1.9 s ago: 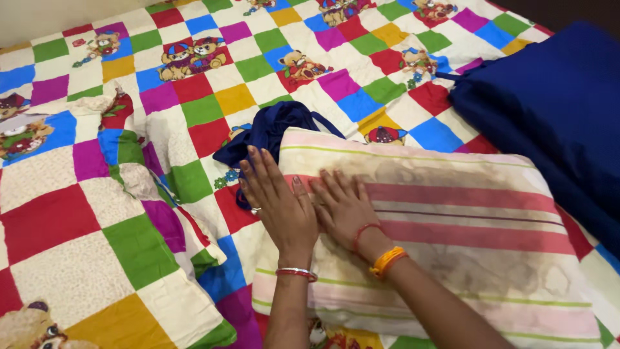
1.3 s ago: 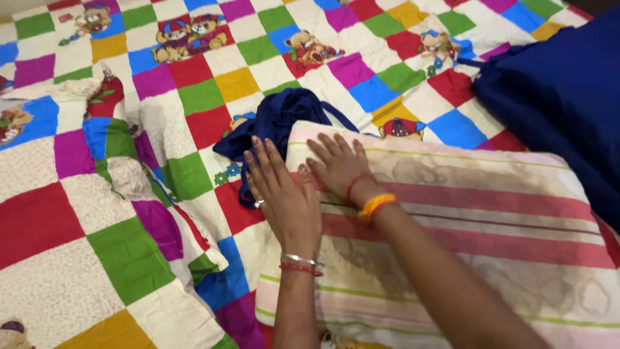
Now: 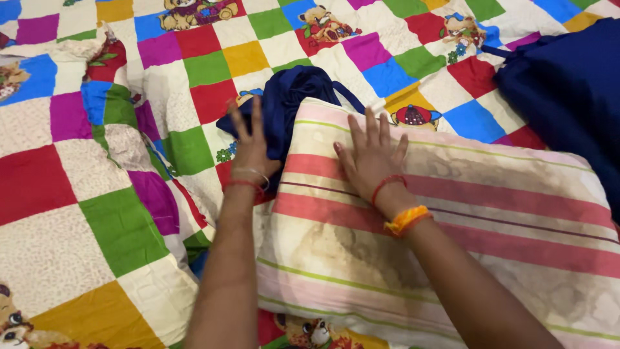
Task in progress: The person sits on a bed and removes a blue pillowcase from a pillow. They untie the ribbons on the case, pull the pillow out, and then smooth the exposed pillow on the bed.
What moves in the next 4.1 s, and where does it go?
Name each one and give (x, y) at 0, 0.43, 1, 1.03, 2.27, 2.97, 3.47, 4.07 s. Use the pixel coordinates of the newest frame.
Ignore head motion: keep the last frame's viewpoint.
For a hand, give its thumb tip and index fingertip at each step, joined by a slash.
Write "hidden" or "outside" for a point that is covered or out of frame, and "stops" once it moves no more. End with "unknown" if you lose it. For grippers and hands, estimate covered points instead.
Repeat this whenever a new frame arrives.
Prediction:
crumpled navy blue pillowcase: (281, 105) (266, 89) (245, 46) (251, 50) hidden (246, 114) stops
left hand: (279, 157)/(260, 93) (228, 94)/(217, 69) (188, 7)/outside (188, 7)/outside unknown
right hand: (339, 145)/(352, 112) (328, 146)/(338, 117) (336, 151)/(345, 121) (335, 155)/(342, 127) (330, 144)/(348, 102) (378, 122)/(390, 85) (461, 134)/(472, 108) (545, 143)/(572, 111)

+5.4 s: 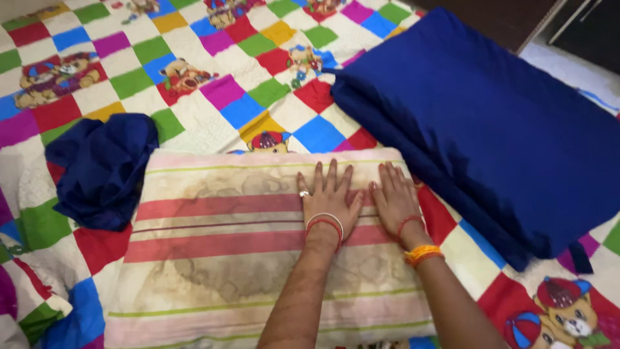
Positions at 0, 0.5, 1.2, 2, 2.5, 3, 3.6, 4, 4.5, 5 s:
left hand: (362, 193)/(348, 163) (369, 196)/(357, 166) (378, 264)/(366, 225) (352, 272)/(338, 236) (319, 271)/(300, 235) (238, 272)/(208, 240) (166, 259)/(132, 242) (176, 253)/(151, 241) (172, 231)/(153, 218) (149, 228)/(111, 214)
right hand: (376, 183)/(388, 161) (381, 225)/(398, 201) (402, 252)/(428, 223) (373, 278)/(393, 246) (337, 289)/(354, 253) (293, 298)/(307, 255) (197, 340)/(190, 292) (160, 289)/(147, 254) (158, 228)/(142, 202) (153, 203)/(152, 169)

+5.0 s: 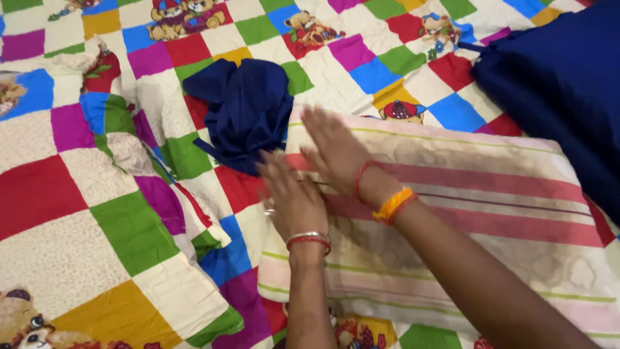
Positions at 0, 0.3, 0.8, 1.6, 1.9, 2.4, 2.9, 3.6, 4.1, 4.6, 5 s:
left hand: (303, 174)/(270, 153) (305, 166)/(272, 144) (319, 168)/(285, 145) (344, 173)/(314, 149) (358, 157)/(319, 126) (372, 165)/(335, 131) (394, 176)/(359, 138) (443, 212)/(422, 164) (528, 209)/(508, 160) (503, 211)/(484, 169) (500, 209)/(483, 169)
right hand: (304, 150)/(305, 114) (303, 156)/(308, 125) (315, 136)/(331, 107) (375, 88)/(398, 66) (379, 136)/(400, 124) (388, 142)/(408, 125) (415, 139)/(436, 119) (462, 126)/(478, 104) (529, 131)/(548, 105) (554, 151)/(558, 136) (520, 190)/(536, 170)

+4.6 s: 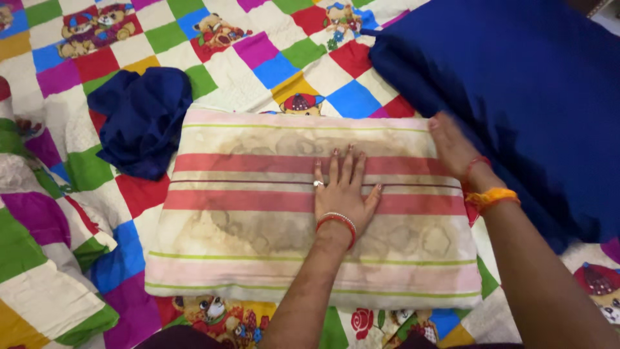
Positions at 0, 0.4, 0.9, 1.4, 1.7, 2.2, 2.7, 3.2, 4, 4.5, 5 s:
left hand: (379, 186)/(361, 149) (378, 184)/(361, 148) (394, 198)/(372, 159) (416, 253)/(410, 212) (401, 261)/(387, 219) (387, 250)/(377, 212) (358, 246)/(339, 207) (287, 227)/(261, 186) (202, 208)/(161, 188) (213, 193)/(179, 175) (276, 189)/(256, 156)
right hand: (431, 124)/(441, 110) (411, 165)/(428, 144) (434, 210)/(458, 192) (419, 226)/(448, 200) (426, 243)/(473, 215) (405, 240)/(433, 205) (396, 246)/(425, 209) (360, 246)/(389, 205) (237, 260)/(239, 215) (233, 234)/(231, 194) (283, 173)/(282, 135)

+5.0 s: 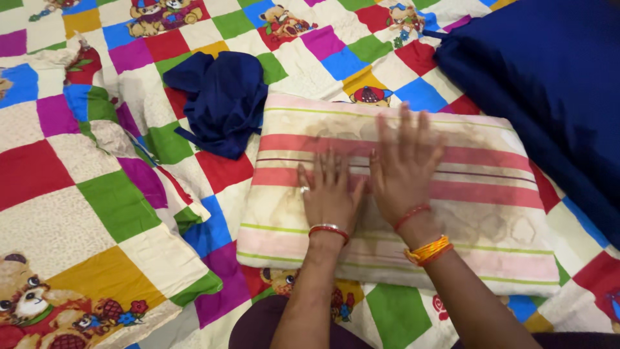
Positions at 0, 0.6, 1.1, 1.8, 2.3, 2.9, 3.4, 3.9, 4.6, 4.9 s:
left hand: (364, 175)/(349, 141) (393, 182)/(375, 149) (414, 190)/(401, 151) (482, 215)/(476, 175) (485, 201)/(478, 157) (463, 181)/(453, 141) (458, 160)/(444, 124) (460, 147)/(446, 115) (385, 116)/(371, 79) (360, 117)/(343, 81)
right hand: (374, 160)/(383, 123) (425, 162)/(446, 127) (444, 184)/(465, 150) (475, 209)/(491, 177) (493, 212)/(519, 179) (504, 160)/(533, 125) (483, 123)/(504, 91) (481, 96)/(493, 68) (399, 129)/(403, 110) (371, 99)/(379, 69)

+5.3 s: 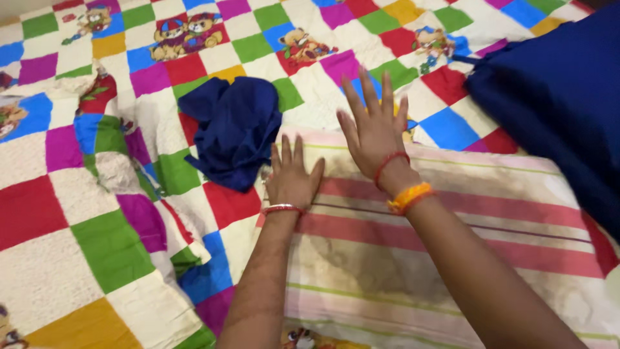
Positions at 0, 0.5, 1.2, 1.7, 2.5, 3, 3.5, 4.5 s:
left hand: (324, 161)/(297, 133) (240, 148)/(223, 124) (290, 167)/(279, 145) (284, 205)/(270, 185) (205, 194)/(195, 187) (289, 211)/(255, 185) (447, 262)/(432, 213) (558, 241)/(542, 186)
right hand: (339, 122)/(343, 87) (359, 106)/(362, 83) (340, 150)/(342, 128) (339, 214)/(340, 172) (323, 333)/(289, 309) (355, 315)/(340, 271) (515, 243)/(545, 201) (601, 262)/(579, 233)

